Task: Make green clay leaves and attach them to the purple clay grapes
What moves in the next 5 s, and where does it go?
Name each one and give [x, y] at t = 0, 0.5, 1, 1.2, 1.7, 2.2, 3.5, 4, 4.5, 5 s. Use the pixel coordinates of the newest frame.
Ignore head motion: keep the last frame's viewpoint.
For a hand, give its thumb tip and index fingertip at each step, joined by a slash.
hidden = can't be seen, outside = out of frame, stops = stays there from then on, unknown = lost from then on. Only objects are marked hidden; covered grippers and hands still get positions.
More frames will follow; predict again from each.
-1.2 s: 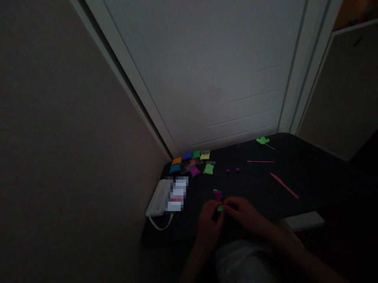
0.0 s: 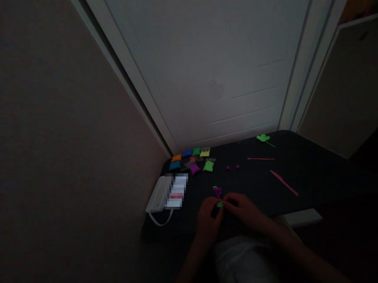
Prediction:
right hand: [224, 203]/[222, 207] [224, 200]/[221, 200] [223, 203]/[221, 202] [224, 203]/[219, 198] [224, 202]/[220, 201] [223, 204]/[220, 204] stops

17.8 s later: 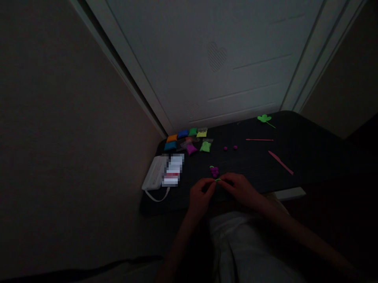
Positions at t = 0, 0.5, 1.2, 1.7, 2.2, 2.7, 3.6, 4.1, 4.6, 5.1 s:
small green clay leaf: [217, 180] [217, 180] [217, 180] [217, 180] [217, 180] [217, 179] [217, 179] [222, 172] [225, 168] [235, 171]
left hand: [215, 184]/[216, 181] [214, 183]/[215, 181] [214, 183]/[215, 181] [215, 183]/[215, 180] [215, 183]/[216, 182] [215, 182]/[215, 181] [216, 183]/[216, 182] [213, 178]/[206, 170] [219, 172]/[208, 159] [220, 180]/[206, 161]
right hand: [220, 182]/[216, 183] [220, 183]/[216, 183] [219, 183]/[216, 185] [219, 184]/[216, 184] [219, 183]/[217, 185] [220, 182]/[216, 181] [221, 181]/[217, 178] [226, 174]/[223, 172] [229, 170]/[228, 169] [241, 177]/[240, 172]

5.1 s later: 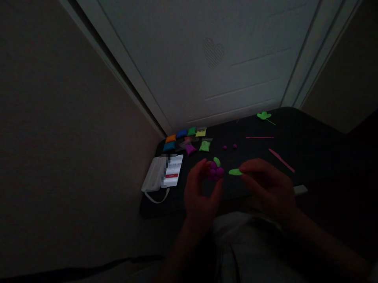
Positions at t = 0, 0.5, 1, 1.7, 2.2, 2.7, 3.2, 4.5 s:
small green clay leaf: [236, 172] [247, 195] [245, 190] [240, 183] [240, 182] [240, 184] [238, 187] [228, 174]
purple clay grape bunch with green stem: [215, 171] [223, 191] [226, 192] [226, 188] [225, 186] [225, 186] [225, 186] [220, 182]
left hand: [220, 182]/[205, 162] [228, 205]/[217, 185] [229, 206]/[218, 190] [228, 202]/[219, 180] [229, 200]/[221, 178] [229, 198]/[222, 176] [230, 198]/[223, 176] [227, 188]/[214, 173]
right hand: [242, 178]/[240, 173] [258, 204]/[253, 193] [254, 200]/[252, 190] [243, 194]/[242, 182] [240, 192]/[237, 181] [241, 193]/[236, 183] [241, 200]/[236, 185] [234, 183]/[233, 169]

